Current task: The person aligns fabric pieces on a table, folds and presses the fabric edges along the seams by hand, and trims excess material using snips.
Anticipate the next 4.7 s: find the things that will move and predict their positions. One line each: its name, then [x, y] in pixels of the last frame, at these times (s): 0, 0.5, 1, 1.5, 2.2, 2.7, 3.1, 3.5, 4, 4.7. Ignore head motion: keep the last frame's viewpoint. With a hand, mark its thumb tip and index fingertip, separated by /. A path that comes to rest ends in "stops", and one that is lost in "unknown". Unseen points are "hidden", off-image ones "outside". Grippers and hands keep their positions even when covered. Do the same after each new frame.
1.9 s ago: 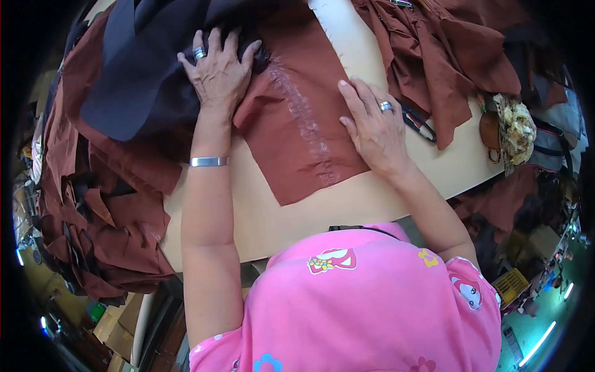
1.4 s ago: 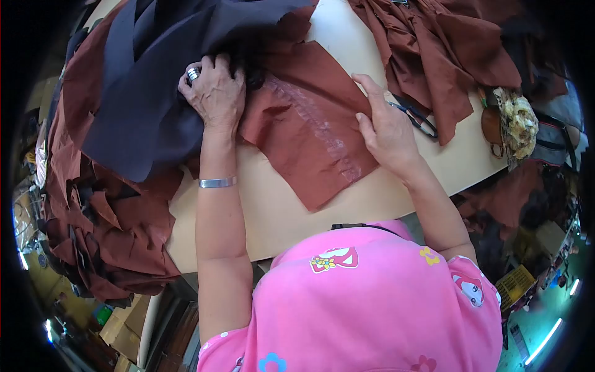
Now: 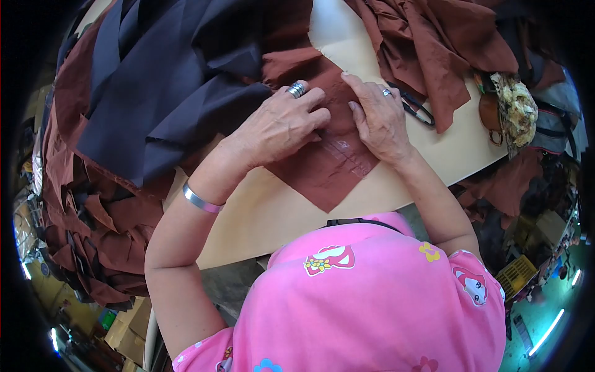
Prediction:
brown fabric panel with seam: [324, 139] [319, 133] [314, 94] [339, 127] [317, 131] [318, 130] [319, 135] [322, 134] [330, 133] [322, 137]
left hand: [313, 133]/[318, 121] [299, 127]/[304, 114] [336, 151]/[341, 142] [326, 144]/[330, 135] [301, 121]/[308, 111] [304, 120]/[307, 113] [313, 126]/[314, 123] [314, 123]/[313, 121] [310, 136]/[313, 130] [307, 131]/[310, 126]
right hand: [353, 105]/[344, 72] [352, 105]/[343, 74] [352, 104]/[347, 72] [353, 103]/[346, 72] [352, 104]/[345, 73] [352, 104]/[345, 73] [352, 104]/[344, 73] [353, 104]/[344, 73] [354, 104]/[346, 73] [350, 100]/[326, 75]

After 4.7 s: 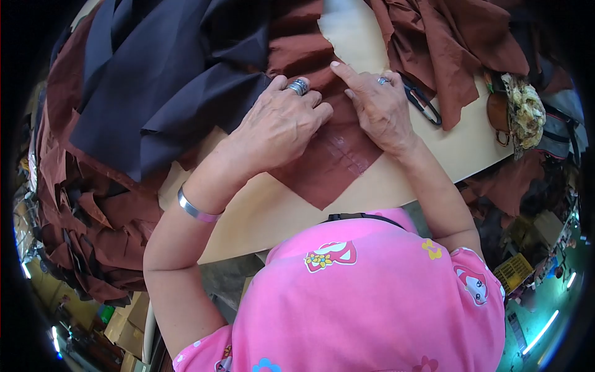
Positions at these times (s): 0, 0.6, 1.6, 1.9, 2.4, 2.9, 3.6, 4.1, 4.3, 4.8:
brown fabric panel with seam: [327, 130] [334, 142] [348, 123] [349, 127] [323, 96] [325, 96] [305, 112] [305, 113] [308, 115] [344, 149]
left hand: [311, 123]/[315, 118] [317, 134]/[319, 132] [330, 146]/[339, 147] [330, 150]/[337, 152] [345, 149]/[344, 148] [342, 152]/[354, 155] [350, 149]/[370, 146] [365, 154]/[370, 147] [360, 154]/[371, 151] [328, 140]/[354, 126]
right hand: [357, 92]/[333, 64] [361, 98]/[337, 74] [365, 101]/[345, 69] [358, 97]/[333, 69] [357, 94]/[334, 66] [356, 97]/[334, 67] [361, 85]/[340, 56] [361, 85]/[340, 58] [360, 86]/[339, 60] [370, 92]/[347, 67]

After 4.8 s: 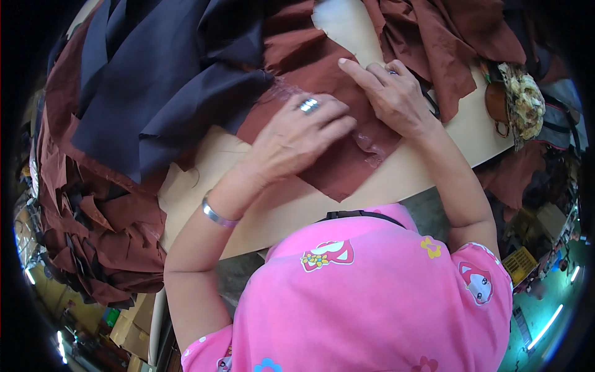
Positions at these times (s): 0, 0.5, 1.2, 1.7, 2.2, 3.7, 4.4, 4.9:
brown fabric panel with seam: [339, 144] [346, 130] [343, 121] [340, 116] [329, 115] [328, 116] [319, 114] [313, 112]
black thread snips: [430, 102] [430, 102] [430, 102] [430, 102] [430, 102] [430, 102] [396, 88] [338, 90]
left hand: [323, 135]/[349, 120] [321, 136]/[339, 130] [315, 123]/[326, 117] [311, 122]/[323, 116] [299, 114]/[310, 108] [293, 109]/[297, 94] [293, 111]/[286, 77] [291, 105]/[287, 84]
right hand: [364, 86]/[339, 61] [367, 90]/[349, 62] [369, 90]/[348, 63] [372, 90]/[349, 62] [369, 89]/[350, 62] [368, 90]/[355, 65] [404, 110]/[402, 83] [335, 109]/[331, 63]

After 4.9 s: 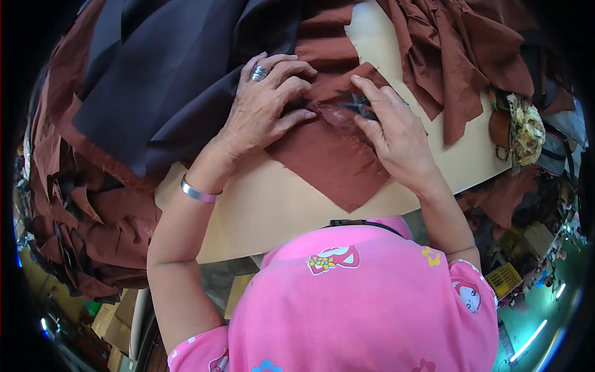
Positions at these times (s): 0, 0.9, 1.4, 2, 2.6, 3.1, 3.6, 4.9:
dark navy fabric: [172, 74] [172, 74] [172, 74] [172, 74] [171, 77] [160, 72] [174, 73] [174, 73]
black thread snips: [361, 106] [352, 113] [335, 109] [373, 92] [385, 89] [442, 126] stops
left hand: [307, 113]/[307, 92] [306, 116]/[303, 93] [309, 115]/[305, 83] [306, 103]/[306, 78] [269, 57]/[277, 38] [257, 40]/[252, 39] [300, 114]/[325, 106] [278, 94]/[295, 88]
right hand: [355, 123]/[357, 77] [361, 127]/[359, 98] [340, 124]/[340, 92] [365, 101]/[374, 72] [390, 101]/[390, 69] [354, 103]/[339, 83] [360, 99]/[346, 85] [359, 99]/[345, 85]

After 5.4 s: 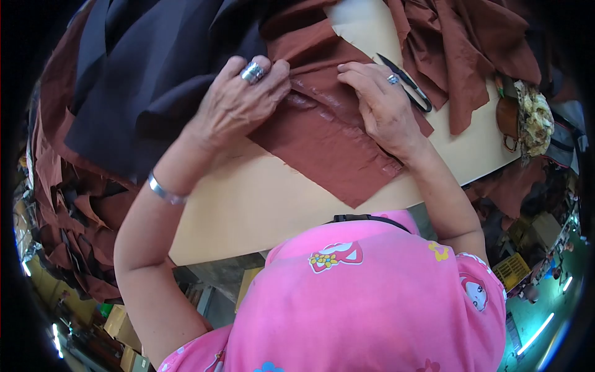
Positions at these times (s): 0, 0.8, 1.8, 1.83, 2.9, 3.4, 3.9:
left hand: [267, 90]/[276, 78] [292, 134]/[306, 122] [340, 179]/[360, 167] [341, 180]/[360, 168] [333, 188]/[355, 177] [332, 202]/[355, 190] [327, 193]/[344, 176]
right hand: [362, 90]/[345, 76] [369, 108]/[371, 63] [384, 154]/[388, 108] [383, 153]/[388, 109] [385, 148]/[390, 115] [385, 148]/[391, 114] [380, 143]/[386, 109]

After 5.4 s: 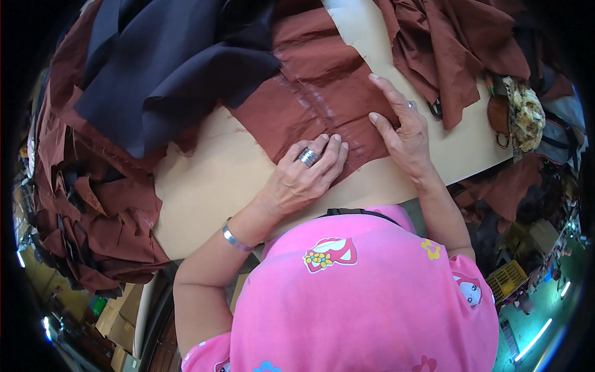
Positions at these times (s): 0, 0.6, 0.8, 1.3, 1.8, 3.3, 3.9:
left hand: [325, 168]/[344, 144] [316, 158]/[337, 135] [317, 158]/[336, 130] [309, 148]/[330, 129] [307, 144]/[330, 121] [289, 131]/[309, 112] [293, 135]/[323, 113]
right hand: [372, 115]/[373, 76] [367, 101]/[369, 56] [371, 102]/[368, 59] [369, 103]/[362, 57] [362, 89]/[357, 45] [357, 77]/[358, 27] [356, 77]/[352, 30]

